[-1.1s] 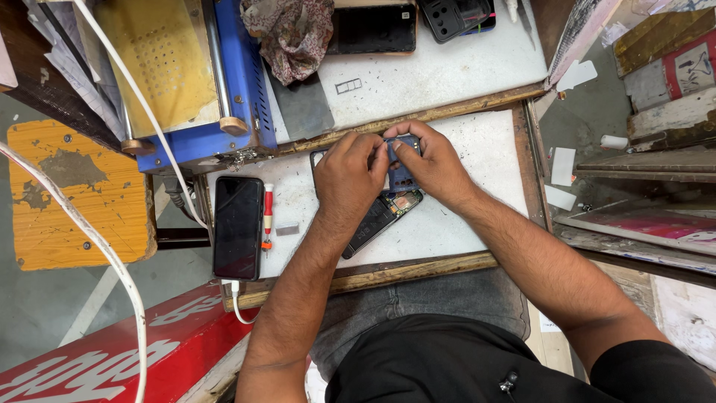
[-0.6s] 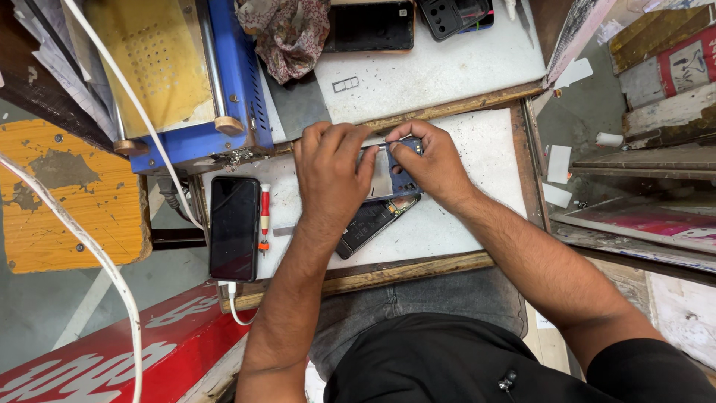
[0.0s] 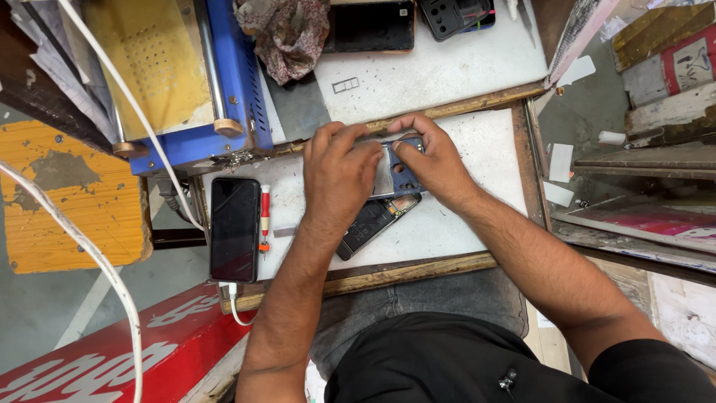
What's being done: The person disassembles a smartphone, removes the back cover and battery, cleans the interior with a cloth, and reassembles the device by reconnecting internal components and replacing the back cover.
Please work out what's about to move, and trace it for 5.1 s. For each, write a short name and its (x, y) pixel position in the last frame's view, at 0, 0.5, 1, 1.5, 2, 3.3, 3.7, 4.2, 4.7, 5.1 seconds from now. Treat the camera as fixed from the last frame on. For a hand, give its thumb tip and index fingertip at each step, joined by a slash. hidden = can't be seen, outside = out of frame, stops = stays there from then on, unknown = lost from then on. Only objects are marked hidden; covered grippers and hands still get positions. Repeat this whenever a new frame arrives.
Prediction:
right hand: (398, 146)/(392, 132) (396, 146)/(391, 131) (392, 146)/(389, 152) (390, 146)/(386, 150) (398, 146)/(388, 130) (394, 156)/(388, 139) (397, 149)/(397, 150) (397, 149)/(399, 150) (393, 152)/(389, 147) (393, 151)/(389, 147)

